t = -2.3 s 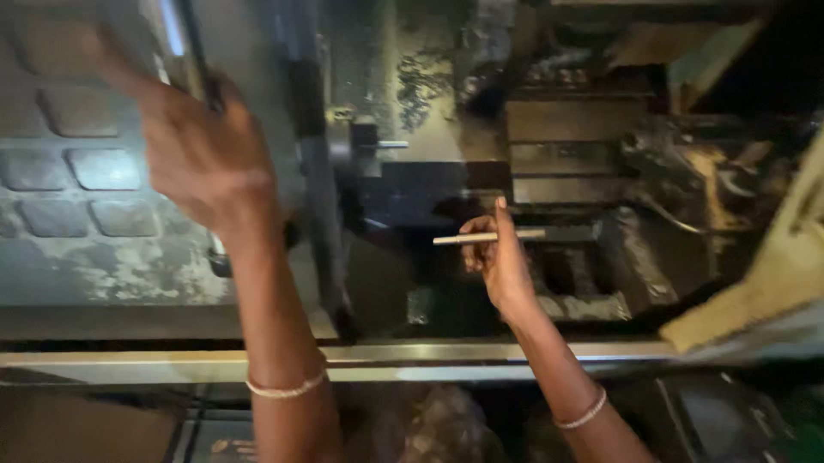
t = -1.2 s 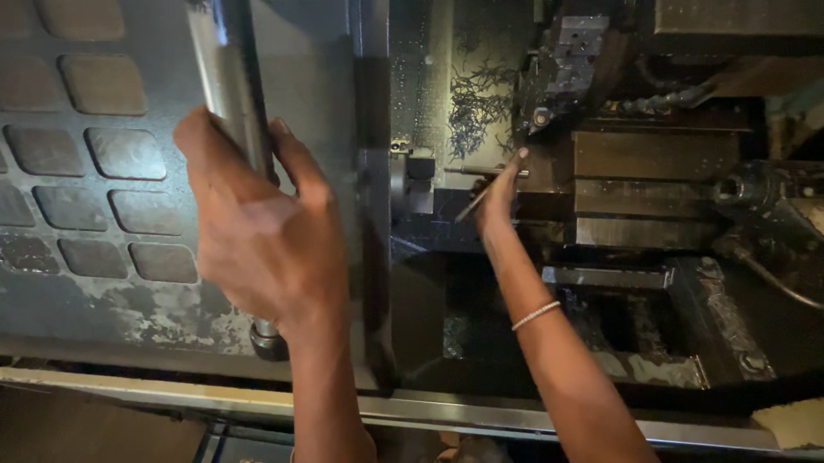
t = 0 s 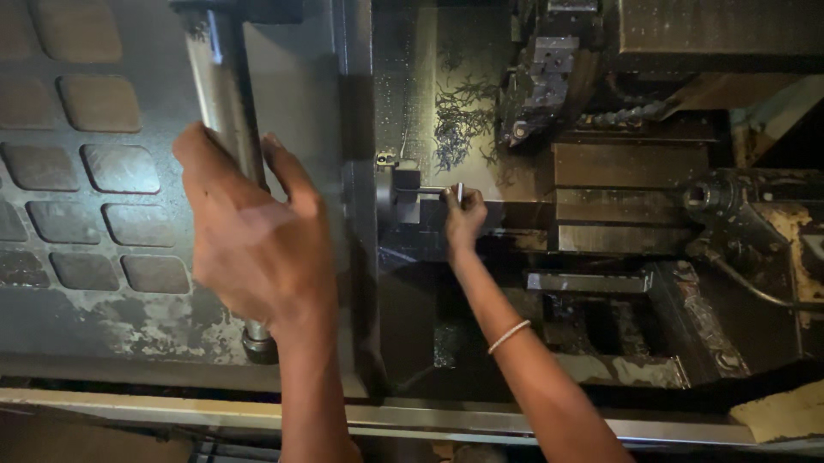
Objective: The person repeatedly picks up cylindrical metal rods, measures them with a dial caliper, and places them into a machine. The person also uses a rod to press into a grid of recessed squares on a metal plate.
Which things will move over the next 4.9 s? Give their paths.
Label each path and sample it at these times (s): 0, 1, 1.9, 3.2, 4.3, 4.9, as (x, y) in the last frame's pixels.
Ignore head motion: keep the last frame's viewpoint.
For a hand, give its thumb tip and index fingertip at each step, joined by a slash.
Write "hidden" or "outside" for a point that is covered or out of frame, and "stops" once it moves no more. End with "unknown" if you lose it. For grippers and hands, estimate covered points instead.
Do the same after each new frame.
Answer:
grey sliding machine door with steel handle: (161, 174) (152, 180) (135, 181) (155, 206) (639, 228) (735, 224)
slim steel rod: (433, 190) (427, 189) (429, 186) (410, 221) hidden hidden
slim steel rod: (460, 194) (458, 190) (459, 189) (553, 387) outside hidden
left hand: (263, 145)/(199, 135) (241, 152)/(184, 148) (241, 157)/(181, 153) (295, 251)/(277, 233) outside outside
right hand: (448, 191)/(453, 193) (439, 187)/(446, 186) (441, 186)/(448, 184) (532, 324)/(535, 324) outside outside

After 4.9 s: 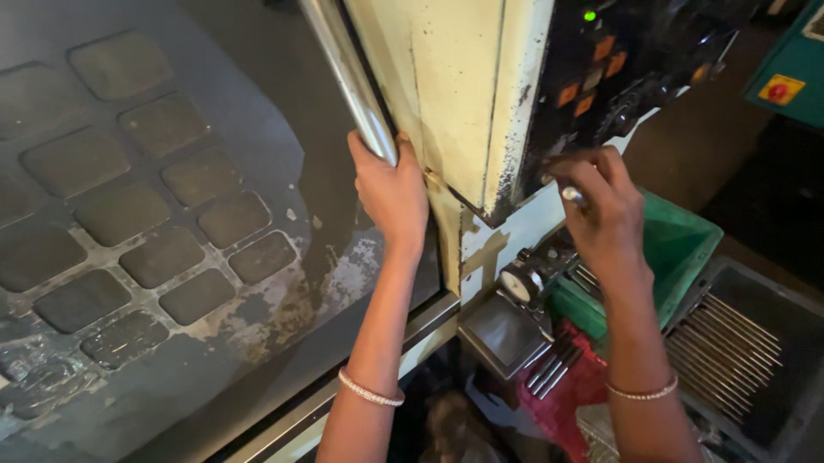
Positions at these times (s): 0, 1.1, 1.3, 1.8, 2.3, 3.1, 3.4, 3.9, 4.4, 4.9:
grey sliding machine door with steel handle: (234, 174) (244, 174) (244, 176) (254, 180) (241, 173) (230, 167) stops
slim steel rod: (564, 192) (542, 213) (543, 212) (578, 195) (548, 335) (514, 318) (514, 325) (517, 302) stops
left hand: (402, 137)/(374, 131) (409, 139)/(375, 136) (411, 140)/(378, 137) (412, 153)/(378, 145) stops
right hand: (564, 190)/(554, 168) (541, 185)/(553, 170) (540, 187)/(553, 173) (565, 174)/(580, 161) (548, 343)/(552, 336) (506, 339)/(506, 328) (507, 340)/(505, 328) (509, 319)/(509, 312) (509, 311)/(510, 302) (509, 309)/(510, 303)

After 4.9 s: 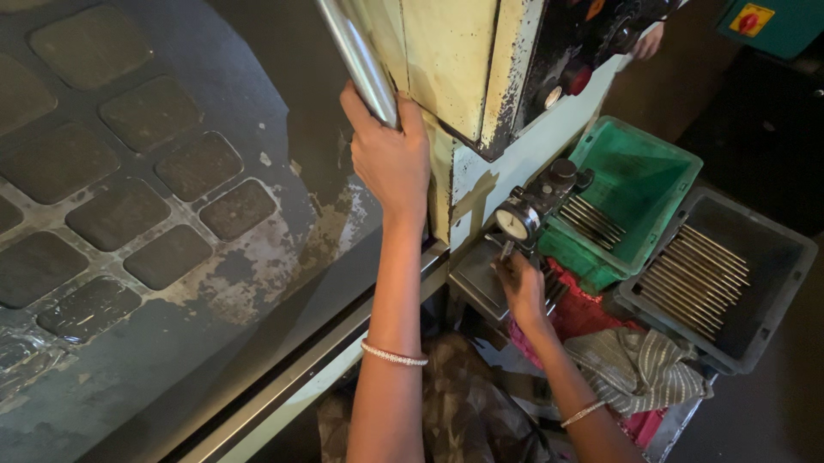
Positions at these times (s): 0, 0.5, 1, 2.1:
left hand: (401, 97)/(358, 77) (400, 99)/(356, 80) (404, 101)/(358, 79) (408, 110)/(370, 93)
right hand: (499, 265)/(500, 259) (498, 265)/(500, 256) (504, 276)/(506, 262) (526, 268)/(531, 257)

